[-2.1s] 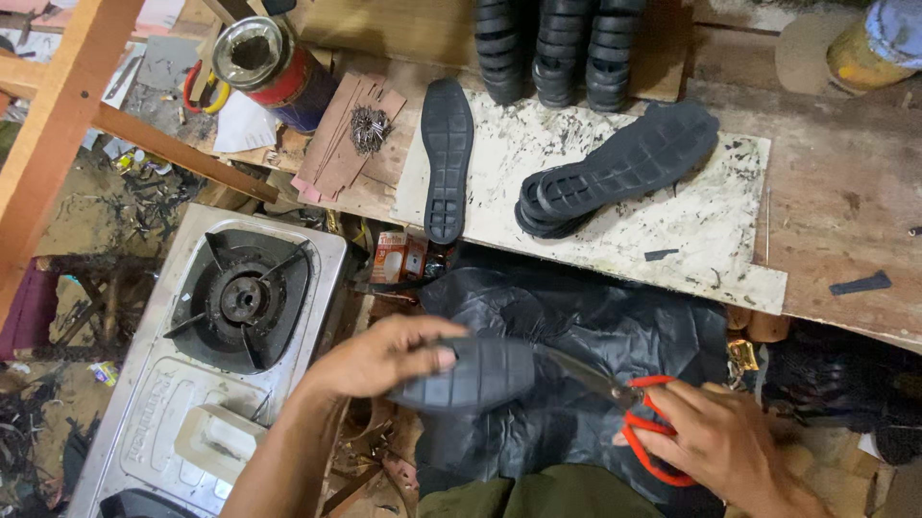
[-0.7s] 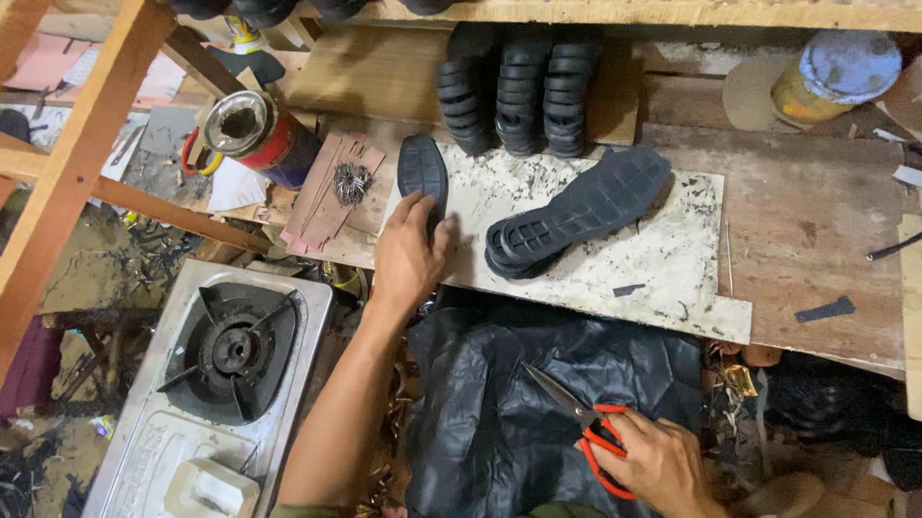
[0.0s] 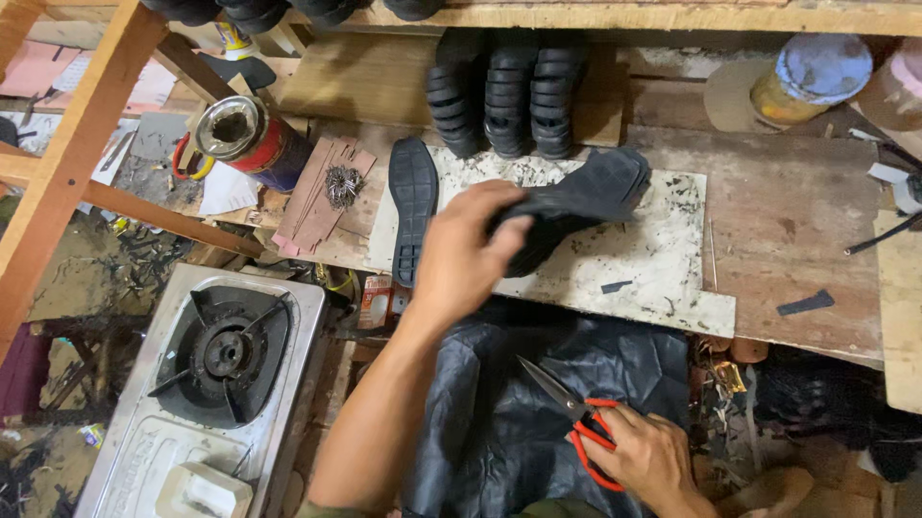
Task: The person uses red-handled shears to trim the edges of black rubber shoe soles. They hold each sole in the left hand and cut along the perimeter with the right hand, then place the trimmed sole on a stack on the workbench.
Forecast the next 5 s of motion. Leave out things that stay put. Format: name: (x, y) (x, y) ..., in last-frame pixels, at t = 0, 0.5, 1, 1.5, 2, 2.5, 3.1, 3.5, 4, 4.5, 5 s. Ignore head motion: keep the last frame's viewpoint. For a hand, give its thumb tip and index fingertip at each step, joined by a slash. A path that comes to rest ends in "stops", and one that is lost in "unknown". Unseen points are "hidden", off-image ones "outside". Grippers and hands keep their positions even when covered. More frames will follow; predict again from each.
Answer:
red-handled shears: (579, 410) (592, 411) (579, 441) (568, 457) (572, 472) stops
black rubber shoe sole: (571, 197) (494, 360) (447, 339) (441, 350) (435, 351) (439, 357) (445, 360) (469, 389) (464, 379) (472, 393) (491, 401)
left hand: (517, 226)/(511, 199) (483, 387)/(487, 358) (449, 371)/(439, 323) (453, 386)/(440, 337) (447, 386)/(435, 336) (452, 394)/(439, 344) (456, 400)/(446, 351) (451, 399)/(465, 368) (469, 398)/(462, 354) (482, 402)/(476, 360) (499, 410)/(494, 370)
right hand: (575, 440)/(595, 408) (586, 449)/(598, 430) (568, 490)/(579, 436) (559, 510)/(571, 458) outside/(570, 466) outside/(570, 454) outside/(572, 455) (566, 517)/(572, 471) (569, 513)/(576, 470) (562, 515)/(565, 477) (559, 500)/(559, 465)

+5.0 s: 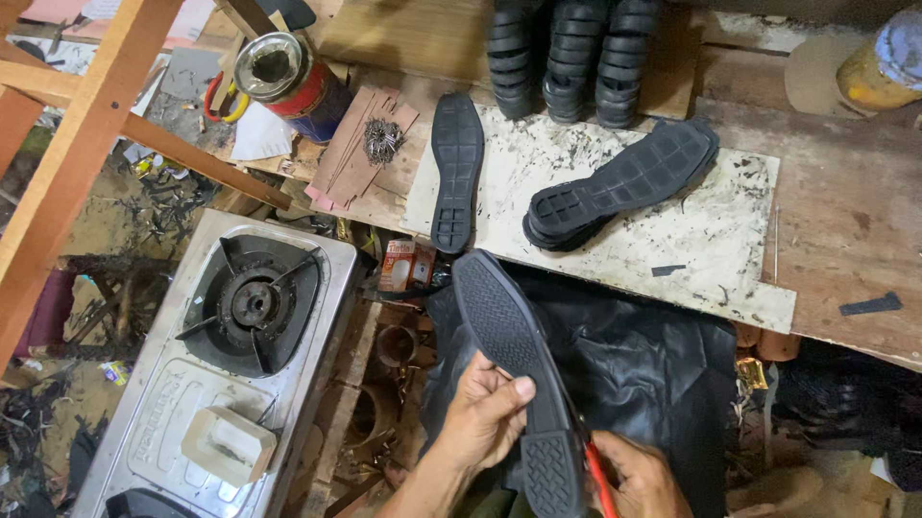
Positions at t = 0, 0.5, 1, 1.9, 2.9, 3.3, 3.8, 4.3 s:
red-handled shears: (588, 446) (601, 427) (590, 420) (576, 413) (579, 409) (600, 413) (604, 417) (613, 434)
black rubber shoe sole: (521, 374) (520, 373) (503, 359) (513, 370) (517, 385) (507, 375) (504, 383) (501, 395)
left hand: (529, 383)/(526, 343) (526, 384)/(524, 341) (490, 357)/(482, 315) (510, 374)/(509, 332) (512, 392)/(518, 345) (492, 371)/(501, 352) (489, 377)/(501, 365) (485, 393)/(499, 380)
right hand: (573, 476)/(574, 442) (585, 480)/(587, 447) (572, 465)/(589, 410) (554, 461)/(579, 396) (560, 465)/(585, 396) (584, 464)/(600, 406) (591, 478)/(612, 407) (611, 502)/(623, 427)

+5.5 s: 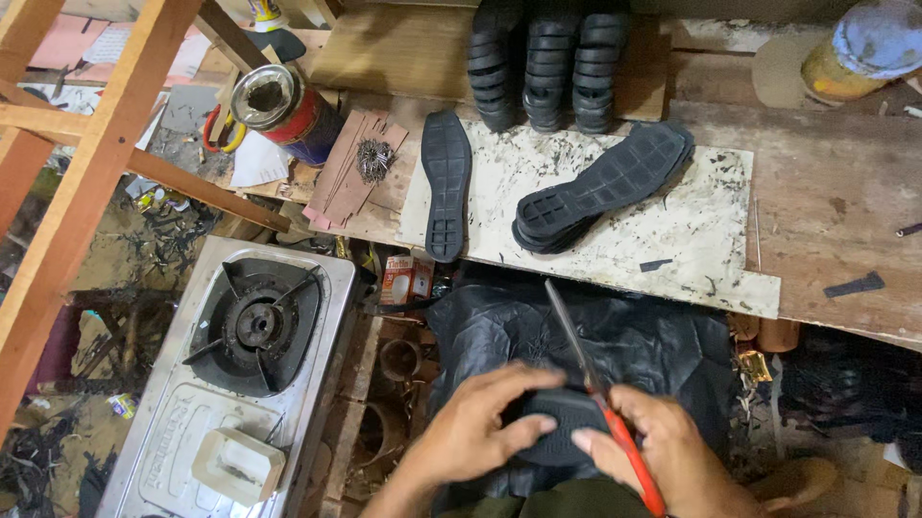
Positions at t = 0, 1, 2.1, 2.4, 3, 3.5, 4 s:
red-handled shears: (596, 391) (582, 418) (589, 439) (601, 450) (590, 451) stops
black rubber shoe sole: (553, 426) (458, 361) (468, 381) (467, 380) (481, 391) stops
left hand: (545, 425)/(552, 391) (462, 372)/(462, 341) (484, 403)/(490, 377) (471, 409)/(486, 381) (500, 410)/(483, 349) (478, 392)/(472, 355) (481, 396)/(476, 358)
right hand: (586, 439)/(596, 416) (571, 476)/(586, 399) (589, 502)/(596, 429) (607, 513)/(611, 458) (588, 510)/(592, 439) stops

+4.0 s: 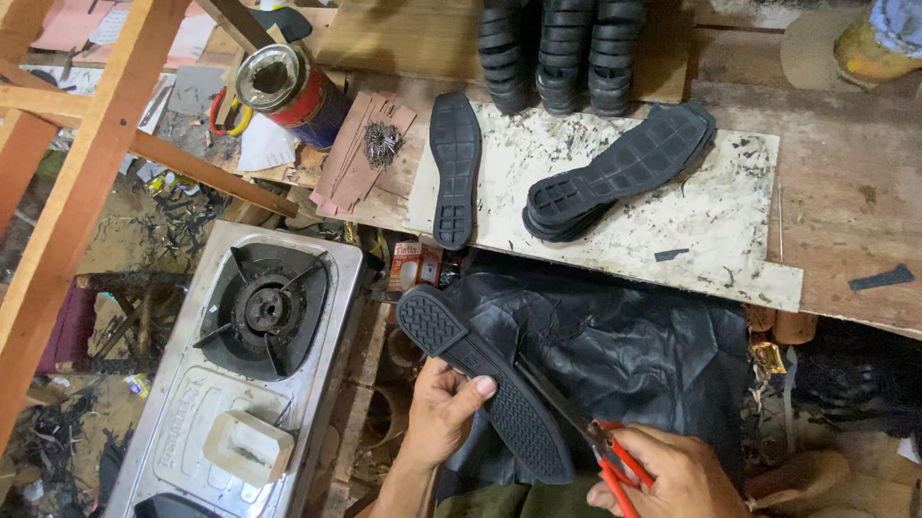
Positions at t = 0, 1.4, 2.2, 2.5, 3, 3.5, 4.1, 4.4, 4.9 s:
red-handled shears: (596, 437) (584, 416) (578, 404) (573, 405) (599, 424) (591, 414) (626, 439) (608, 436) (631, 455)
black rubber shoe sole: (487, 383) (529, 410) (518, 372) (526, 386) (502, 383) (513, 389) (498, 408) (505, 416) (496, 426)
left hand: (488, 384)/(483, 346) (527, 400)/(530, 364) (495, 369)/(504, 326) (512, 388)/(526, 348) (491, 390)/(504, 365) (500, 398)/(516, 368) (487, 418)/(505, 385) (501, 421)/(522, 392) (489, 435)/(510, 403)
right hand: (591, 494)/(598, 429) (585, 454)/(585, 431) (558, 459)/(584, 388) (550, 459)/(578, 387) (589, 484)/(604, 422) (576, 478)/(599, 398) (635, 498)/(653, 453) (617, 496)/(621, 427) (648, 502)/(669, 464)

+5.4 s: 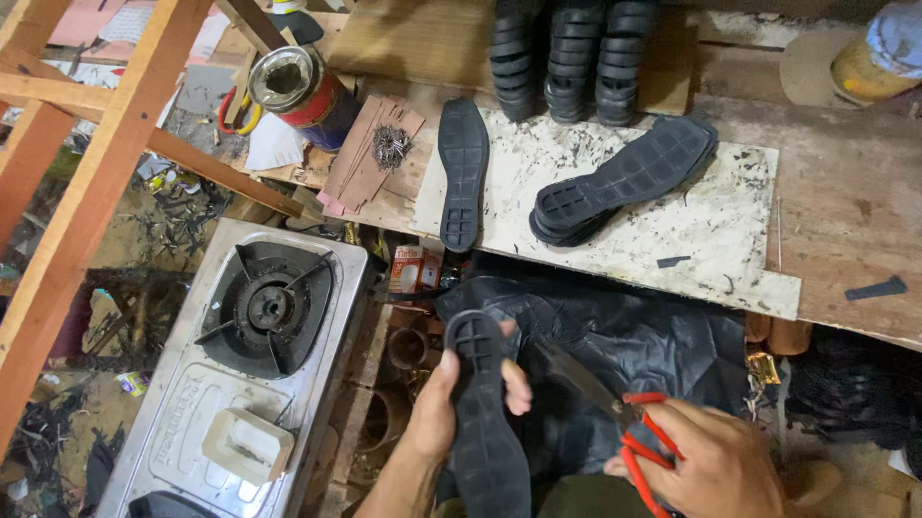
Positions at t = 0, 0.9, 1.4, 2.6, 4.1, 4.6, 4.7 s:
black rubber shoe sole: (484, 417) (495, 441) (495, 440) (456, 160) (457, 168) stops
black rubber shoe sole: (627, 176) (627, 176) (627, 176) (627, 176) (635, 172) (645, 220) (661, 272)
left hand: (452, 347)/(512, 333) (496, 373)/(532, 434) (492, 369)/(527, 438) (455, 204)/(423, 207) (595, 232)/(589, 197) (531, 225)/(533, 211) (540, 321)/(550, 289)
right hand: (614, 469)/(636, 405) (629, 454)/(638, 390) (625, 463)/(634, 401) (622, 437)/(636, 409) (613, 427)/(639, 401) stops

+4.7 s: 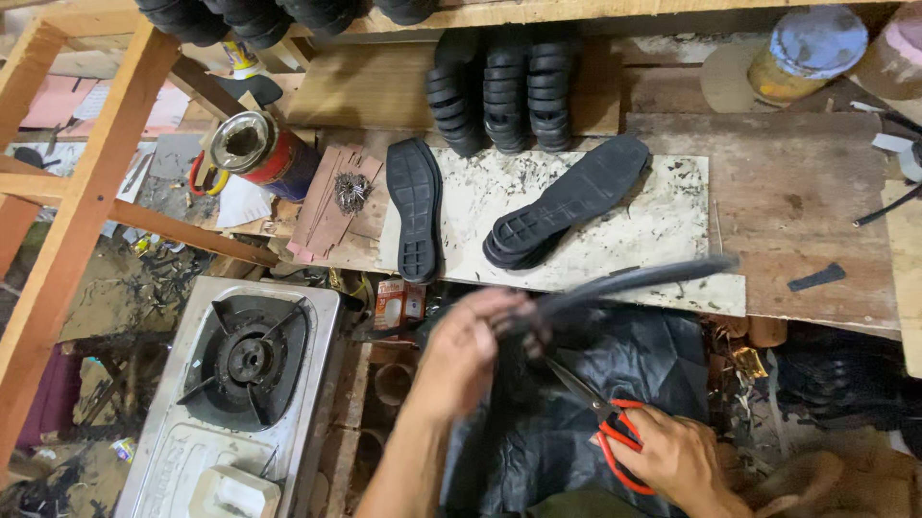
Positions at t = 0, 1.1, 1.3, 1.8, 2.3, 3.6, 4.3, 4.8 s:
red-handled shears: (605, 413) (581, 458) (586, 469) (583, 469) (594, 478) (597, 486) (578, 446) (585, 456)
black rubber shoe sole: (605, 288) (454, 378) (457, 380) (453, 383) (451, 390) (504, 411) (502, 416) (490, 408)
left hand: (505, 346)/(513, 313) (482, 413)/(473, 366) (488, 422)/(480, 377) (466, 405)/(462, 368) (462, 401)/(456, 359) (517, 424)/(517, 380) (507, 426)/(507, 386) (485, 404)/(475, 365)
right hand: (600, 444)/(620, 413) (582, 513)/(582, 447) outside/(591, 472) outside/(588, 472) outside/(593, 482) (577, 494)/(574, 464) (583, 483)/(576, 464) (584, 506)/(599, 494)

